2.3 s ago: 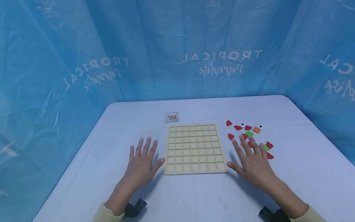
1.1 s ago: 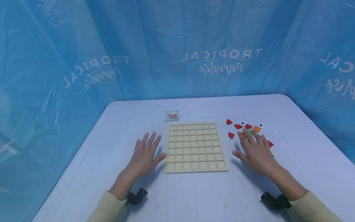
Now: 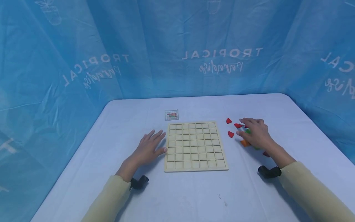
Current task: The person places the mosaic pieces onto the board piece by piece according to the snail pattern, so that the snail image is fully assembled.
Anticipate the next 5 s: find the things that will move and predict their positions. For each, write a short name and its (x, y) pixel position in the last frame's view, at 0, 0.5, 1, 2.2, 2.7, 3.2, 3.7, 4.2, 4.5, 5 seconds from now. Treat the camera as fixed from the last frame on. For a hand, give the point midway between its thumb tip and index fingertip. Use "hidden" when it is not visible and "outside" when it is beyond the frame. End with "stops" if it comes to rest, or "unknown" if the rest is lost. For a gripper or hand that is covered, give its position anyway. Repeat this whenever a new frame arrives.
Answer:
red quarter-circle mosaic piece: (238, 125) (238, 125) (238, 125) (237, 125) (225, 125) (209, 131) (207, 134) stops
right hand: (234, 127) (234, 126) (234, 124) (233, 126) (221, 127) (205, 132) (202, 135) (202, 135) (202, 135) (208, 131)

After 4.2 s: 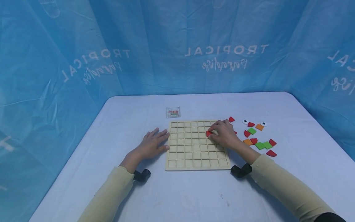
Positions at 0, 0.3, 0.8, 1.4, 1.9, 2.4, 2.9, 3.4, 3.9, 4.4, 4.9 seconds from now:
red quarter-circle mosaic piece: (251, 125) (251, 125) (251, 125) hidden hidden (251, 124) (251, 124) (249, 123) (225, 132) (212, 140) (210, 141)
right hand: (204, 134) (204, 134) (211, 130) (245, 123) (245, 124) (247, 125) (246, 124) (244, 124) (220, 132) (206, 138) (205, 140)

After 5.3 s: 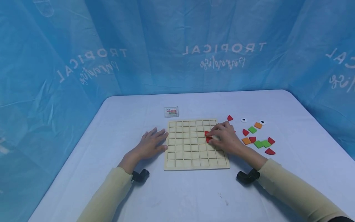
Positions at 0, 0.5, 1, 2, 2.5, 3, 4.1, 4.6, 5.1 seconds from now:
orange square mosaic piece: (258, 125) (258, 125) (258, 125) (258, 125) (258, 124) (232, 125) (201, 132) stops
right hand: (204, 138) (227, 133) (256, 125) (255, 125) (253, 124) (228, 125) (196, 131) stops

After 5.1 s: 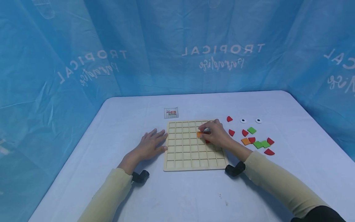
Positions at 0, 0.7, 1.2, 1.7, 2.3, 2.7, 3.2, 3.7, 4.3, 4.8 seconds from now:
orange square mosaic piece: (246, 141) (246, 141) (246, 141) (246, 142) (246, 141) (246, 142) (245, 143) (244, 142) (217, 137) (202, 139)
right hand: (195, 132) (226, 135) (241, 140) (243, 141) (242, 141) (242, 141) (241, 141) (241, 141) (214, 137) (200, 138)

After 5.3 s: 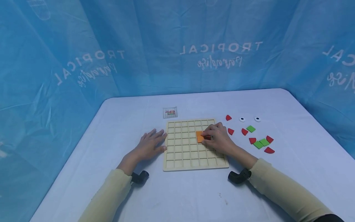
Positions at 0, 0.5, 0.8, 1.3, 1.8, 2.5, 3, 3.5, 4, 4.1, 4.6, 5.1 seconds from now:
red quarter-circle mosaic piece: (245, 131) (245, 131) (245, 131) (245, 131) (245, 131) (244, 131) (244, 131) (243, 131) (242, 129) (240, 128) (211, 129) (193, 130)
right hand: (197, 138) (197, 139) (197, 139) (206, 135) (237, 131) (241, 130) (239, 130) (239, 131) (238, 129) (236, 128) (208, 129) (189, 131)

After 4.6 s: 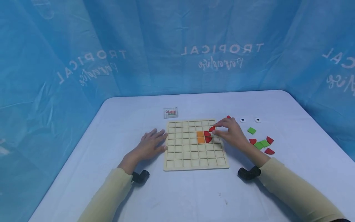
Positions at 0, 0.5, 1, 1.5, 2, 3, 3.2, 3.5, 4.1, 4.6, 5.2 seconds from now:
red quarter-circle mosaic piece: (212, 129) (193, 130) (192, 133) stops
red quarter-circle mosaic piece: (231, 132) (231, 132) (231, 132) (231, 132) (231, 132) (231, 132) (231, 132) (231, 132) (231, 131) (231, 132) (211, 133)
right hand: (208, 129) (190, 131) (189, 133) (188, 134) (189, 134) (216, 130) (224, 131) (228, 132) (229, 131) (229, 132) (208, 134)

